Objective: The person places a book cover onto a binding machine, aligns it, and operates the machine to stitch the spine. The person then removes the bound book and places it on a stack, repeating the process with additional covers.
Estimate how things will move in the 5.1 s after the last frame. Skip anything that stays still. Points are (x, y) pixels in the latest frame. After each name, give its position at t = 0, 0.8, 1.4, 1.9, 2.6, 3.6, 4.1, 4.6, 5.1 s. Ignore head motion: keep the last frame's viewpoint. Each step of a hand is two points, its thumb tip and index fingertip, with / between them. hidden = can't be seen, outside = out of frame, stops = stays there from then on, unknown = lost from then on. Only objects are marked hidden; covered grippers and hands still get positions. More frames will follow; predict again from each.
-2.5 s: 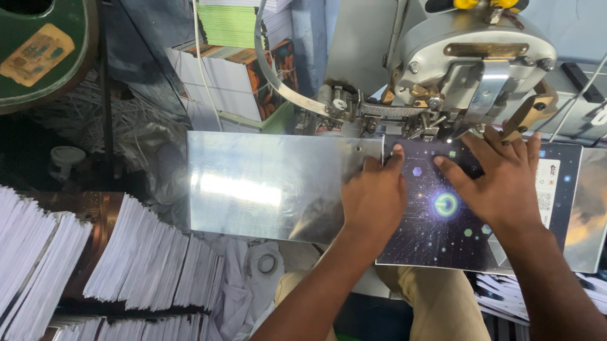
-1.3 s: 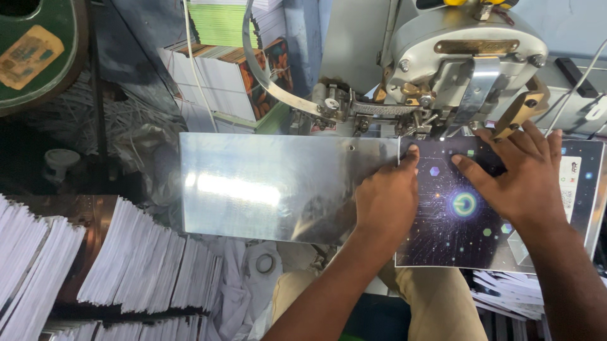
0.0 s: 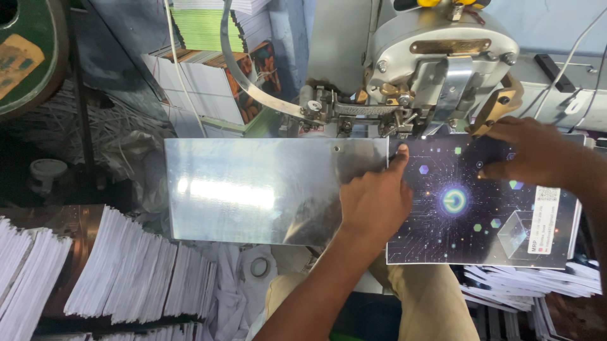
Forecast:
notebook with dark cosmic face cover: (480, 201) (526, 200) (588, 193) outside outside outside outside outside outside
left hand: (404, 186)/(403, 149) (421, 190)/(423, 148) (451, 204)/(445, 147) (514, 219)/(506, 188) (542, 222)/(529, 187) (532, 162)/(536, 177) (513, 152)/(523, 178) (512, 152)/(513, 182) (510, 154)/(520, 178)
right hand: (480, 177)/(480, 138) (504, 179)/(494, 129) (536, 166)/(534, 138) outside outside (556, 187)/(556, 151) (528, 188)/(539, 147) (575, 213)/(585, 194) (599, 230)/outside

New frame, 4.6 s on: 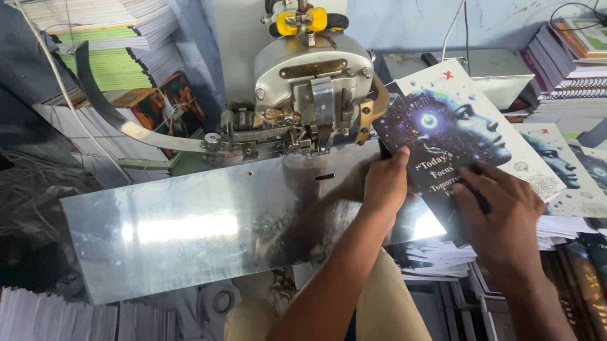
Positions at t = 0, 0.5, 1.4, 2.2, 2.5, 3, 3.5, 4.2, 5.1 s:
notebook with dark cosmic face cover: (466, 150) (474, 143) outside (563, 160) (555, 164) (555, 162) (556, 177) stops
left hand: (406, 147)/(415, 174) (406, 149)/(419, 169) (407, 147)/(424, 174) (414, 154)/(429, 181) (417, 156)/(430, 181) (418, 160)/(429, 181) (419, 166)/(428, 178) (415, 171)/(424, 182) (369, 187)/(381, 173)
right hand: (458, 195)/(465, 177) (482, 205)/(540, 206) (553, 191)/(558, 173) (565, 198)/(561, 196) (556, 206)/(551, 206) (546, 226)/(544, 205) (534, 193)/(546, 212) (438, 143)/(442, 138) (409, 150)/(410, 134)

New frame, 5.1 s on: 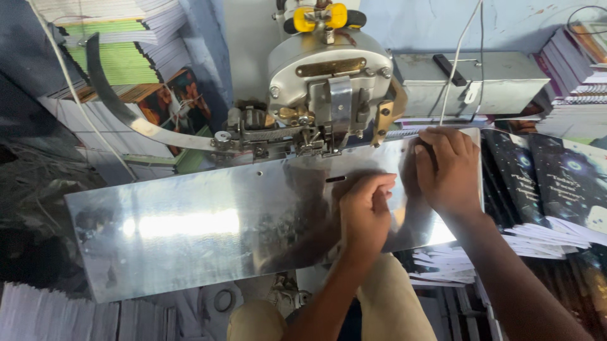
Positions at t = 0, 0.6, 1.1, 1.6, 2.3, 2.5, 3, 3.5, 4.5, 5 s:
left hand: (380, 187)/(392, 173) (316, 199)/(322, 182) (276, 195)/(266, 180) (226, 204)/(225, 195) (215, 207)/(212, 192) (198, 215)/(196, 198) (133, 252)/(127, 233) outside outside outside
right hand: (420, 151)/(422, 135) (367, 183)/(366, 157) (307, 202)/(298, 182) (281, 199)/(267, 175) (236, 213)/(237, 165) (228, 212)/(234, 160) (218, 210)/(238, 160) (220, 202)/(249, 159) (219, 206)/(244, 159) (165, 257)/(169, 228)

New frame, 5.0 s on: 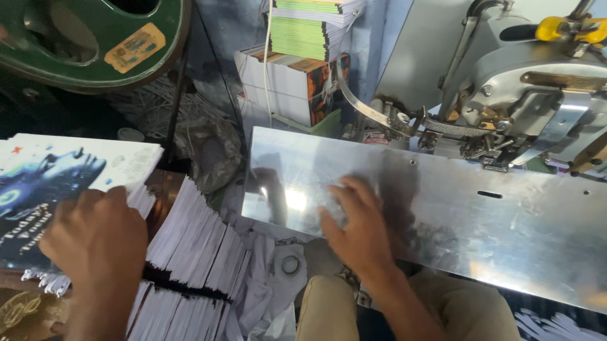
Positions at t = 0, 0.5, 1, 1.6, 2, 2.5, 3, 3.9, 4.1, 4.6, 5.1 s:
notebook with dark cosmic face cover: (55, 194) (82, 202) (100, 200) (228, 216) (295, 219) (337, 220) (354, 219) (347, 214) (339, 214) (297, 198) (258, 186)
left hand: (103, 199)/(107, 203) (167, 225)/(164, 204) (214, 232)/(194, 219) (250, 183)/(252, 144) (300, 180)/(309, 155) (331, 183)/(346, 165) (337, 181)/(338, 148) (272, 188)/(274, 186) (257, 208)/(265, 199) (231, 219)/(234, 201) (194, 216)/(198, 198)
right hand: (323, 211)/(334, 188) (228, 185)/(214, 202) (206, 203)/(200, 194) (308, 213)/(297, 202) (364, 216)/(350, 205) (398, 219)/(386, 211) (420, 216)/(407, 208) (415, 209)/(402, 200) (408, 207)/(394, 199) (380, 178)/(361, 180) (341, 220)/(331, 193)

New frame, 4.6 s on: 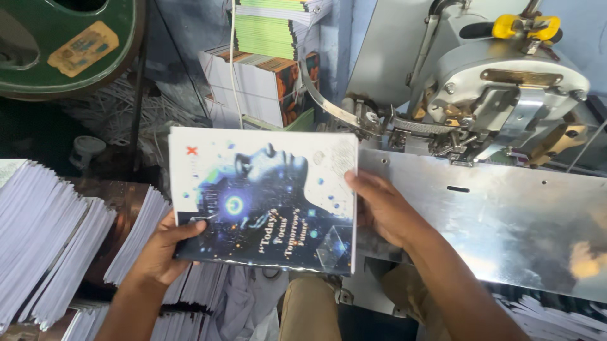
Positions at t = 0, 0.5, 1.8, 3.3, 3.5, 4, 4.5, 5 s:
notebook with dark cosmic face cover: (264, 200) (224, 189) (226, 169) (276, 188) (278, 189) (288, 191) (316, 197) (346, 203)
left hand: (202, 224)/(206, 205) (163, 223)/(167, 203) (145, 178)/(143, 159) (229, 149)/(214, 134) (232, 150)/(218, 124) (242, 154)/(233, 132) (269, 157)/(261, 135) (296, 162)/(287, 140)
right hand: (352, 175)/(335, 177) (314, 219)/(303, 192) (293, 192)/(286, 180) (337, 165)/(348, 194) (340, 165)/(351, 194) (352, 168)/(362, 196) (385, 171)/(394, 196) (418, 176)/(424, 199)

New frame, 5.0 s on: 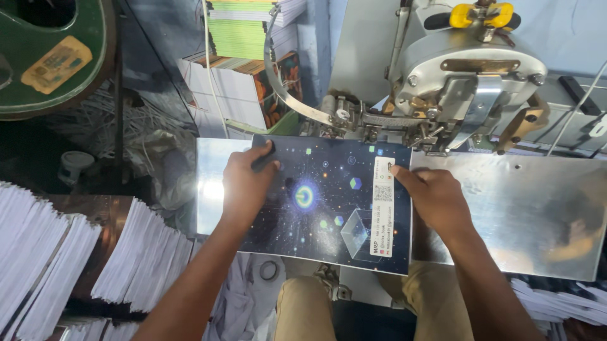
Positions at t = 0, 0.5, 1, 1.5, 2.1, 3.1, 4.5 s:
notebook with dark cosmic face cover: (327, 202) (344, 204) (360, 205) (377, 204) (387, 204) (403, 207) (437, 213)
left hand: (276, 165)/(265, 144) (290, 166)/(281, 145) (305, 170)/(297, 148) (323, 170)/(316, 148) (333, 171)/(326, 148) (350, 174)/(342, 151) (379, 184)/(375, 157)
right hand: (395, 170)/(405, 192) (412, 171)/(420, 195) (430, 174)/(436, 193) (447, 182)/(467, 146) (457, 181)/(469, 151) (453, 181)/(470, 144) (451, 183)/(478, 147)

